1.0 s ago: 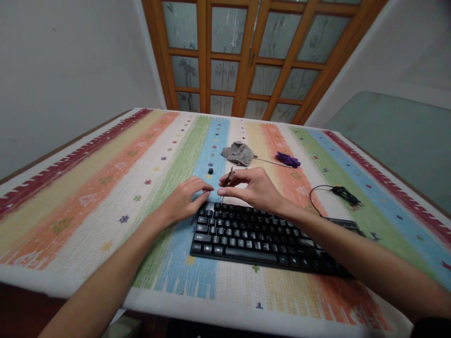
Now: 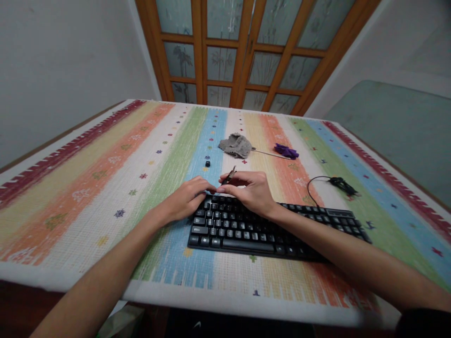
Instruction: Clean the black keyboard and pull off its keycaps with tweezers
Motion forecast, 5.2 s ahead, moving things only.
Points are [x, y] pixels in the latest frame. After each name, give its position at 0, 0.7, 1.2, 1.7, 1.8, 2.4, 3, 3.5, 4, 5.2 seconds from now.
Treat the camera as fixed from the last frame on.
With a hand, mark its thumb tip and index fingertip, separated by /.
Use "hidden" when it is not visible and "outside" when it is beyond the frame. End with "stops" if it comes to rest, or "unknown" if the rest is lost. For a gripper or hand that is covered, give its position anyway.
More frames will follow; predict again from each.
tweezer-style keycap puller: [228, 177] [223, 182] [224, 184] [218, 173] [218, 173] [223, 167] [225, 163] [228, 164] [235, 170] [248, 182]
black keycap: hidden hidden hidden [214, 196] [214, 196] [214, 190] [206, 177] [207, 177] [213, 183] hidden
left hand: [205, 193]/[214, 197] [208, 193]/[214, 196] [210, 195]/[214, 198] [208, 195]/[214, 197] [209, 195]/[214, 198] [214, 196]/[215, 190] [213, 183]/[209, 175] [213, 182]/[213, 176] [214, 187]/[218, 182] [214, 165]/[217, 165]
right hand: [216, 189]/[218, 184] [212, 194]/[219, 193] [212, 195]/[219, 193] [206, 180]/[215, 183] [205, 179]/[215, 183] [212, 167]/[218, 170] [216, 158]/[220, 161] [220, 161]/[225, 162] [221, 179]/[225, 174] [237, 191]/[240, 189]

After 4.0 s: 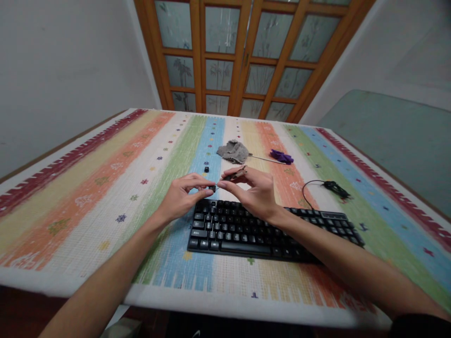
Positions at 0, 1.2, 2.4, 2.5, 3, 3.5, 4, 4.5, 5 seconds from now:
tweezer-style keycap puller: [232, 176] [244, 186] [234, 184] [235, 186] [229, 188] [226, 188] [224, 177] [232, 173] [243, 172]
black keycap: [212, 188] hidden [213, 170] stops
black keycap: hidden hidden hidden hidden hidden hidden [220, 201] [223, 195] [230, 198]
left hand: [213, 191]/[216, 186] [213, 171]/[216, 171] [213, 171]/[218, 172] [215, 185]/[221, 184] [221, 206]/[220, 204] [216, 199]/[219, 202] [215, 200]/[220, 202] [222, 201]/[222, 196] [228, 199]/[226, 181]
right hand: [219, 183]/[223, 179] [234, 195]/[237, 193] [221, 194]/[225, 191] [222, 195]/[226, 192] [219, 197]/[223, 194] [217, 197]/[222, 195] [214, 179]/[220, 184] [224, 176]/[227, 177] [236, 173]/[237, 175]

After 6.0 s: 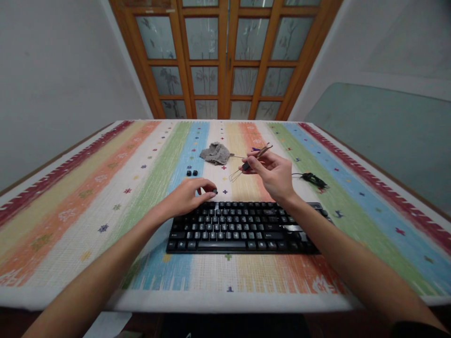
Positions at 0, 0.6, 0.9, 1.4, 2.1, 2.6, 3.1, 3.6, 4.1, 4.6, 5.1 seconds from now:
tweezer-style keycap puller: [249, 164] [248, 166] [240, 172] [222, 181] [214, 188] [205, 188] [209, 185] [212, 201] [208, 180] [212, 180] [214, 183]
black keycap: [214, 192] [201, 171] stops
left hand: [214, 195]/[216, 194] [199, 175]/[204, 175] [198, 175]/[204, 174] [196, 174]/[202, 170] [197, 197]/[205, 198] [199, 200]/[205, 203] [198, 201]/[204, 204] [199, 202]/[205, 204] [198, 202]/[206, 205] [205, 201]/[207, 201] [205, 204]/[206, 204]
right hand: [248, 158]/[247, 161] [247, 160]/[246, 162] [236, 168]/[236, 168] [213, 188]/[217, 187] [203, 197]/[211, 196] [195, 199]/[204, 198] [200, 193]/[203, 193] [207, 203]/[205, 201] [201, 181]/[207, 186] [207, 178]/[210, 179] [208, 183]/[211, 185]

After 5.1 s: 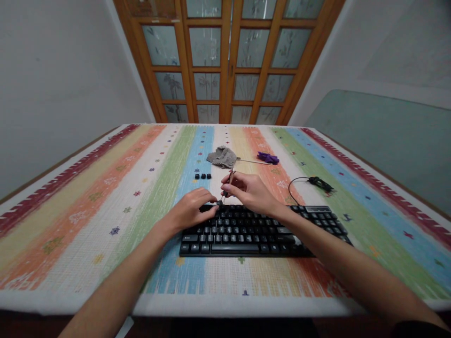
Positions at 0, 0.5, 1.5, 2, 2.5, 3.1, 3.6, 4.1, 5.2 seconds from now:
tweezer-style keycap puller: [228, 186] [237, 181] [241, 185] [238, 188] [239, 191] [233, 190] [232, 189] [230, 191] [229, 186]
black keycap: [219, 204] [219, 194] [216, 176] stops
left hand: [217, 207]/[218, 206] [216, 195]/[214, 198] [214, 177]/[212, 177] [212, 178]/[210, 176] [210, 178]/[211, 177] [213, 190]/[218, 191] [224, 209]/[225, 204] [215, 203]/[219, 204] [209, 206]/[216, 210]
right hand: [222, 186]/[223, 188] [235, 173]/[234, 178] [238, 181]/[235, 183] [234, 187]/[233, 189] [233, 196]/[234, 198] [225, 197]/[226, 199] [224, 195]/[225, 197] [222, 198]/[224, 201] [220, 183]/[227, 189]

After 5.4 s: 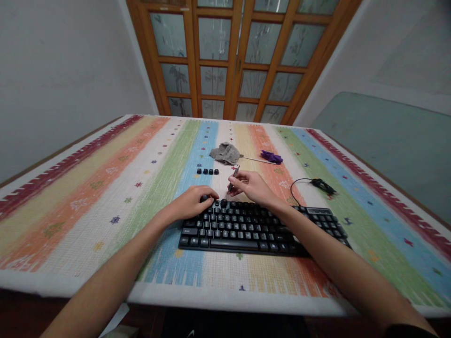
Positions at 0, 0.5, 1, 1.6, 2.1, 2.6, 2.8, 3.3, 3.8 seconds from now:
tweezer-style keycap puller: [232, 182] [239, 182] [248, 185] [253, 186] [258, 185] [258, 186] [258, 186] [257, 190] [253, 192]
black keycap: [224, 203] [226, 196] [233, 195] [238, 193] [236, 187] [234, 185] [228, 173] [224, 170] [222, 171]
left hand: [213, 200]/[219, 203] [229, 201]/[229, 193] [231, 200]/[232, 194] [236, 194]/[237, 195] [237, 193]/[238, 191] [230, 190]/[234, 185] [227, 177]/[228, 175] [221, 172]/[224, 174] [220, 172]/[225, 170]
right hand: [226, 179]/[231, 184] [239, 178]/[235, 179] [248, 183]/[245, 182] [255, 186]/[251, 184] [263, 184]/[257, 181] [260, 186]/[257, 183] [259, 186]/[256, 184] [256, 190]/[253, 189] [249, 194]/[249, 196]

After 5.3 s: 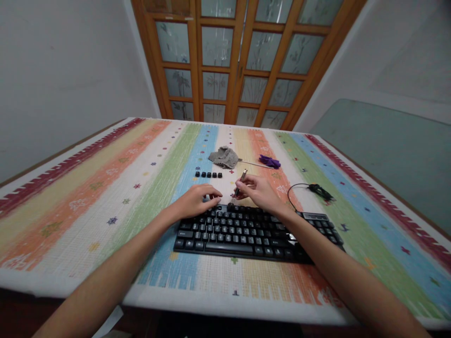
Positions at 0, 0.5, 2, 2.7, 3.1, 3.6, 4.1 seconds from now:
tweezer-style keycap puller: [239, 187] [250, 186] [264, 193] [256, 196] [255, 196] [249, 199] [243, 190]
black keycap: [231, 207] [237, 200] [229, 174] stops
left hand: [220, 200]/[223, 201] [239, 208]/[238, 193] [224, 177]/[226, 176] [222, 176]/[224, 176] [224, 175]/[225, 175] [227, 199]/[226, 201] [226, 208]/[226, 213]
right hand: [234, 183]/[238, 188] [251, 184]/[248, 182] [264, 191]/[260, 191] [252, 199]/[250, 200] [247, 199]/[247, 202] [242, 201]/[245, 204] [236, 188]/[239, 193]

